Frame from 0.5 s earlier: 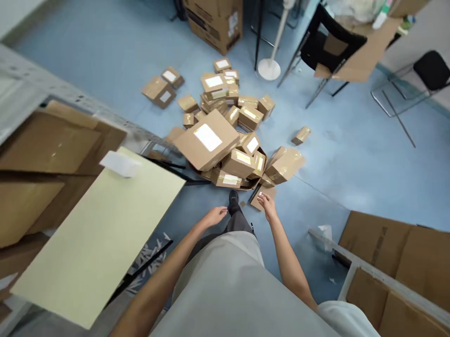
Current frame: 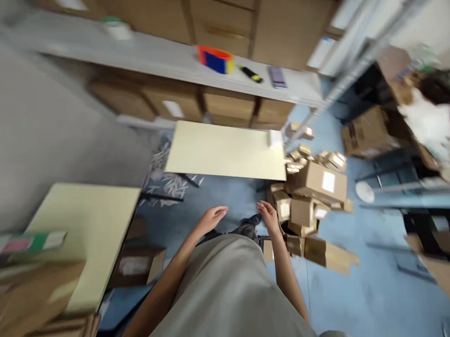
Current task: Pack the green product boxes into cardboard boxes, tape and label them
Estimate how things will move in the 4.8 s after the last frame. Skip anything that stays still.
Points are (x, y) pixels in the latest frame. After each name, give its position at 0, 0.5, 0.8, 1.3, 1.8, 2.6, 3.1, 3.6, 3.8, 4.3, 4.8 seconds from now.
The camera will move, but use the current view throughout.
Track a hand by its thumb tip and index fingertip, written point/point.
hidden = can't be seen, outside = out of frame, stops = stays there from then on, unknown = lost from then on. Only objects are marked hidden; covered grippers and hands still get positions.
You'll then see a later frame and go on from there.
green product box: (32, 242) (32, 242) (32, 242) (39, 249) (95, 241) (169, 177) (196, 131) (203, 130) (204, 127) (196, 128) (195, 128)
left hand: (229, 212)/(228, 210) (100, 253)/(98, 248) (54, 262)/(54, 259) (40, 252)/(36, 256) (81, 252)/(84, 254) (151, 189)/(159, 190) (169, 127)/(171, 126) (191, 113)/(191, 102) (195, 128)/(192, 123) (195, 139)/(189, 136) (183, 138)/(180, 137)
right hand: (259, 204)/(258, 203) (119, 225)/(127, 220) (54, 243)/(62, 239) outside (69, 242)/(59, 242) (157, 169)/(156, 158) (198, 133)/(212, 125) (202, 137)/(210, 138) (200, 131)/(204, 136) (193, 129)/(206, 124) (191, 128)/(200, 124)

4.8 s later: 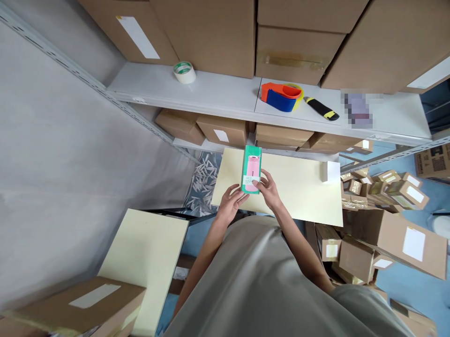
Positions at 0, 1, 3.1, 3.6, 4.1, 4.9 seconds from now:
green product box: (252, 169) (250, 169) (254, 184) (249, 182) (250, 195) (247, 189)
right hand: (254, 181)/(258, 168) (254, 174)/(258, 164) (266, 172)/(266, 165) (253, 182)/(256, 174) (248, 208)/(248, 202) (254, 192)/(250, 206)

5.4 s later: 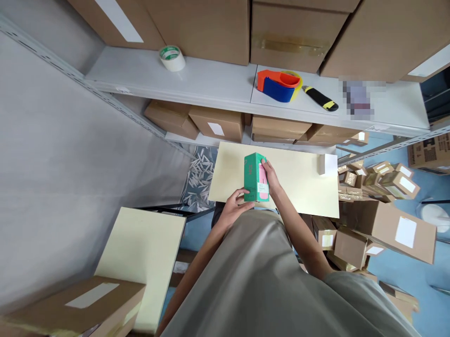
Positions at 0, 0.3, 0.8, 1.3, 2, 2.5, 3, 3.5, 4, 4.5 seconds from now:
green product box: (256, 178) (247, 171) (228, 169) (224, 162) stops
left hand: (254, 203)/(248, 195) (235, 193)/(234, 191) (227, 185)/(221, 181) (223, 176)/(222, 175) (158, 247)/(164, 245) outside outside outside outside unknown
right hand: (261, 159)/(260, 163) (255, 152)/(252, 156) (227, 164)/(236, 156) (226, 165)/(229, 162) (168, 238)/(174, 235) outside outside outside outside outside

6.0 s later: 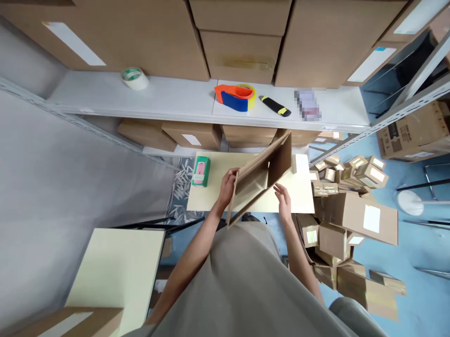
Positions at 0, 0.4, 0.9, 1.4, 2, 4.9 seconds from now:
foldable cardboard box with old tape and label: (259, 178) (257, 173) (245, 167) (247, 179) (251, 172) (246, 175)
left hand: (237, 172)/(240, 172) (229, 201)/(224, 189) (223, 179)/(222, 165) (233, 173)/(225, 165) (228, 170)/(221, 157) (207, 167)/(217, 168)
right hand: (273, 188)/(276, 182) (283, 163)/(285, 161) (276, 178)/(275, 170) (260, 195)/(261, 182) (272, 180)/(283, 160) (292, 168)/(281, 167)

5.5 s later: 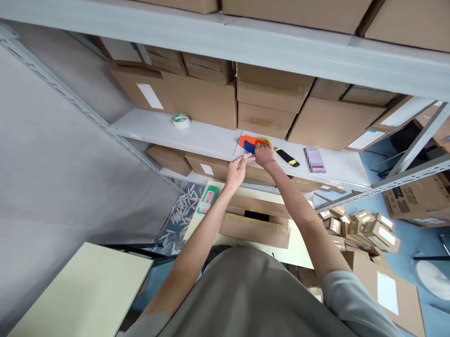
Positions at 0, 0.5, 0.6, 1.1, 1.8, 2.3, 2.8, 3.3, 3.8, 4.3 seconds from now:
orange and blue tape dispenser: (255, 145) (258, 188) (258, 195) (253, 233) (275, 230) (263, 219) (264, 214) (257, 213) stops
left hand: (254, 156)/(252, 150) (252, 209)/(248, 206) (251, 216)/(249, 215) (238, 212)/(242, 211) (216, 210)/(215, 213) (221, 206)/(220, 212) (221, 203)/(220, 209) (222, 202)/(221, 206) (220, 203)/(218, 207) (225, 207)/(224, 206)
right hand: (252, 153)/(256, 146) (254, 203)/(250, 197) (250, 214)/(249, 205) (253, 251)/(253, 239) (279, 239)/(292, 239) (265, 226)/(275, 226) (266, 219)/(279, 220) (259, 219)/(272, 222) (256, 219)/(268, 224) (256, 220)/(270, 225)

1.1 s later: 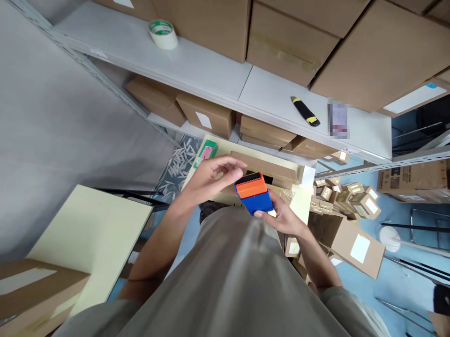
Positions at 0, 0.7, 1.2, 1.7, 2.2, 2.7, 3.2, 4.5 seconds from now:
foldable cardboard box with old tape and label: (264, 173) (264, 173) (264, 173) (264, 173) (264, 173) (264, 173) (264, 173) (280, 173)
orange and blue tape dispenser: (256, 196) (284, 195) (269, 182) (271, 177) (264, 175) (261, 175) (262, 175) (286, 176)
left hand: (244, 170)/(246, 169) (213, 166)/(212, 170) (219, 163)/(218, 169) (219, 159)/(217, 166) (220, 159)/(218, 163) (218, 159)/(215, 164) (223, 165)/(221, 163) (238, 200)/(251, 159)
right hand: (255, 213)/(254, 201) (287, 205)/(298, 205) (269, 189)/(279, 190) (271, 182)/(284, 184) (263, 181)/(276, 185) (259, 181)/(270, 187) (259, 181)/(273, 189) (274, 185)/(286, 191)

